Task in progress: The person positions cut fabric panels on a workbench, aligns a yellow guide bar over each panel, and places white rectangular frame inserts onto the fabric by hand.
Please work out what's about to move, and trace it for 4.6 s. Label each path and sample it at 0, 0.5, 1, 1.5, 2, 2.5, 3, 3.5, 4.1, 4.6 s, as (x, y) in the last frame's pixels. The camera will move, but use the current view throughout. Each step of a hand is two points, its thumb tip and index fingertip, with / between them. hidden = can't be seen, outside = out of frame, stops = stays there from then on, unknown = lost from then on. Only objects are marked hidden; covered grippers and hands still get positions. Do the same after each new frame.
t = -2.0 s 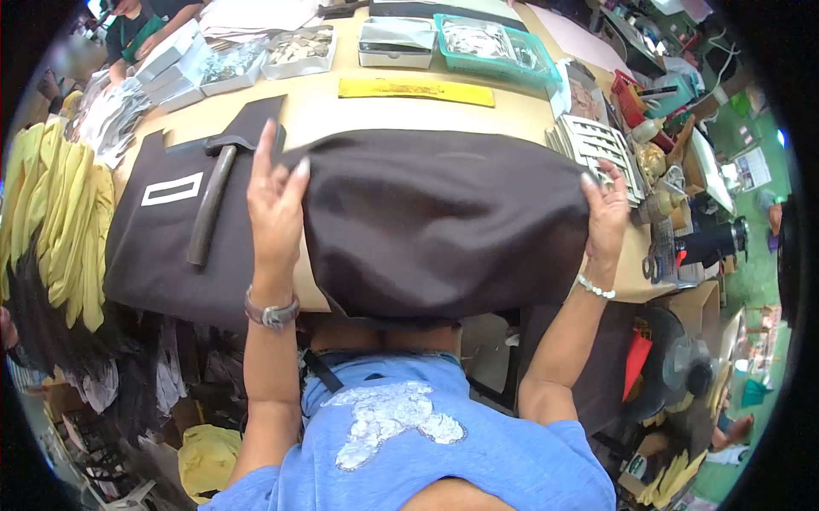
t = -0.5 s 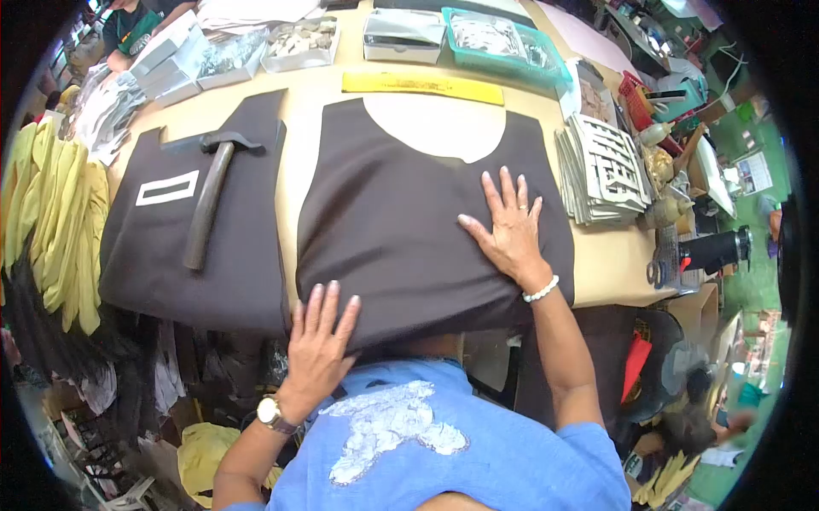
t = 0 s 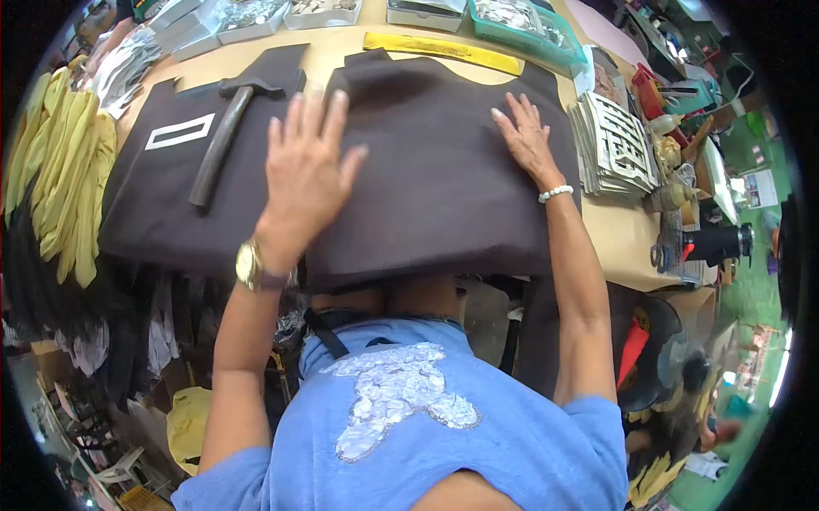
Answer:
dark brown fabric panel: (435, 179) (433, 168) (430, 209) (436, 177) (436, 177) (436, 177) (444, 206) (447, 199) stops
yellow guide bar: (444, 49) (444, 49) (444, 49) (444, 49) (442, 48) (447, 166) (462, 140) (473, 112) (445, 111) (465, 128)
left hand: (357, 146)/(340, 92) (313, 135)/(296, 102) (295, 224)/(286, 178) (456, 277)/(460, 200) (466, 272)/(456, 201) (441, 233)/(430, 172) unknown
right hand: (493, 115)/(511, 96) (499, 119)/(523, 101) (494, 175)/(525, 144) (496, 121)/(514, 101) (444, 46)/(442, 36) (521, 161)/(532, 137) (530, 165)/(549, 146) (531, 150)/(550, 130) (539, 180)/(568, 156) (546, 165)/(564, 154)

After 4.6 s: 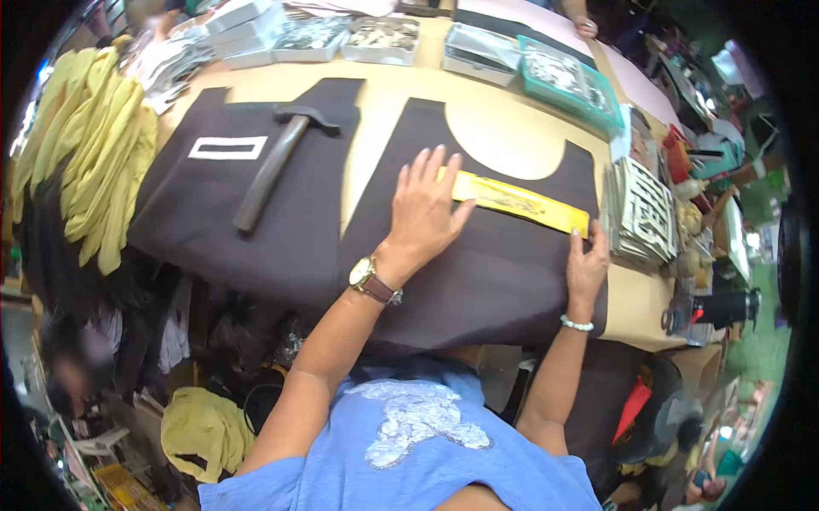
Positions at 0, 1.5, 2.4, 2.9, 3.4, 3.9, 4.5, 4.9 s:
yellow guide bar: (514, 201) (517, 187) (509, 184) (510, 184) (515, 186) (508, 187) (516, 189) (520, 190)
left hand: (470, 200)/(455, 155) (433, 198)/(428, 166) (432, 198)/(428, 179) (433, 197)/(428, 180) (435, 197)/(432, 181) (447, 201)/(461, 177) (467, 204)/(479, 183) (465, 206)/(480, 184)
right hand: (577, 232)/(594, 223) (574, 237)/(587, 219) (569, 239)/(575, 223) (569, 238)/(576, 223) (567, 237)/(575, 224) (556, 220)/(566, 214) (617, 210)/(618, 204) (678, 246)/(681, 247)

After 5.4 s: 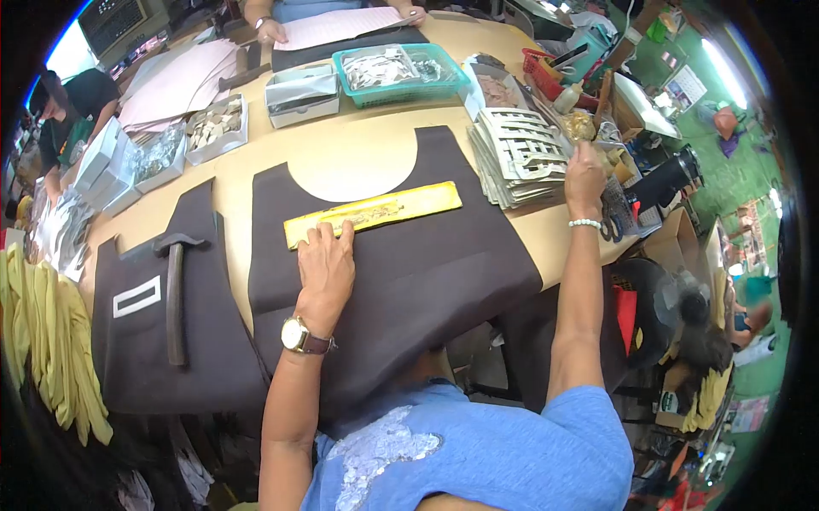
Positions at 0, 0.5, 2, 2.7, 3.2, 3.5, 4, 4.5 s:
white rectangular frame insert: (537, 170) (388, 232) (385, 243) (382, 236) (380, 237) (383, 235) (381, 232) (130, 308)
left hand: (340, 248)/(343, 225) (311, 223)/(314, 213) (324, 257)/(316, 206) (321, 275)/(336, 257) (316, 275)/(335, 258) (314, 276)/(334, 257) (313, 280)/(334, 258) (303, 269)/(302, 246)
right hand: (575, 149)/(577, 148) (432, 213)/(435, 190) (434, 231)/(446, 208) (426, 225)/(419, 211) (393, 249)/(381, 218) (440, 233)/(435, 206) (392, 270)/(378, 239) (417, 215)/(410, 195)

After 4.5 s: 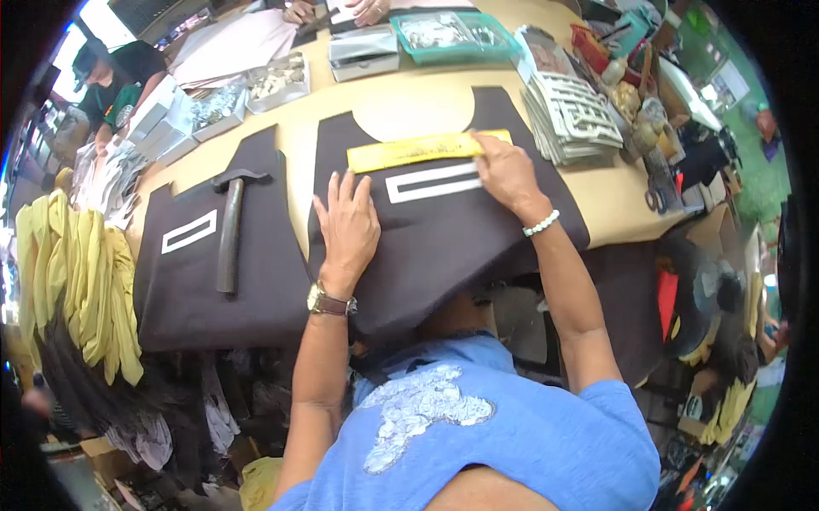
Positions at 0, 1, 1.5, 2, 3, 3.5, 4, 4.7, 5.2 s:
dark brown fabric panel: (442, 230) (337, 267) (165, 342) (219, 329) (217, 280) (217, 267) stops
yellow guide bar: (429, 148) (404, 97) stops
hammer: (232, 227) (232, 227) hidden hidden hidden hidden hidden (275, 198) (241, 231)
left hand: (366, 200)/(365, 180) (248, 328)/(191, 276) unknown
right hand: (476, 159)/(470, 141) (540, 151)/(540, 82) unknown

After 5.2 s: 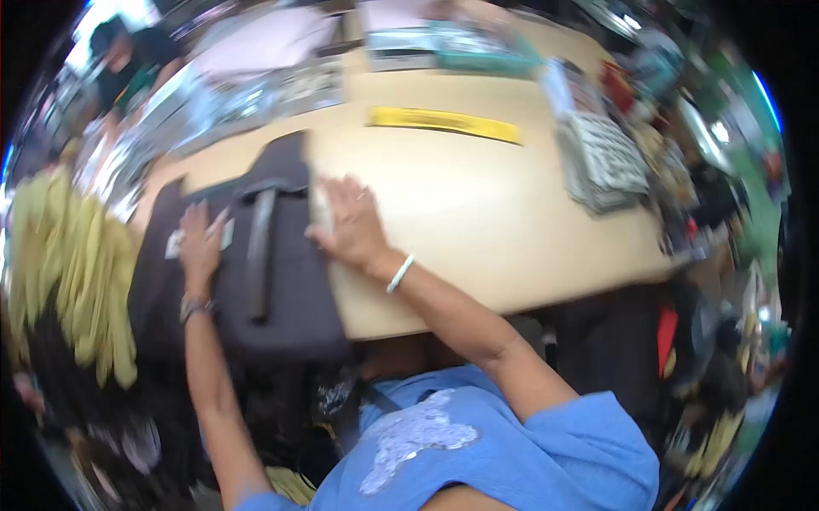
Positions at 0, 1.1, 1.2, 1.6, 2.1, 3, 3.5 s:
dark brown fabric panel: (608, 351) (622, 332) (643, 329) (619, 243) (487, 253) (449, 250) (447, 239)
left hand: (222, 221)/(203, 203) (405, 258)/(385, 206) (475, 290)/(463, 233) (529, 264)/(516, 234) (365, 286)/(330, 247) (338, 218)/(330, 172) (486, 293)/(465, 245)
right hand: (314, 228)/(323, 183) (659, 327)/(654, 313) (676, 323)/(674, 304) (606, 219)/(589, 197) (525, 272)/(555, 240) (511, 172)/(534, 149) (466, 128)/(470, 106)

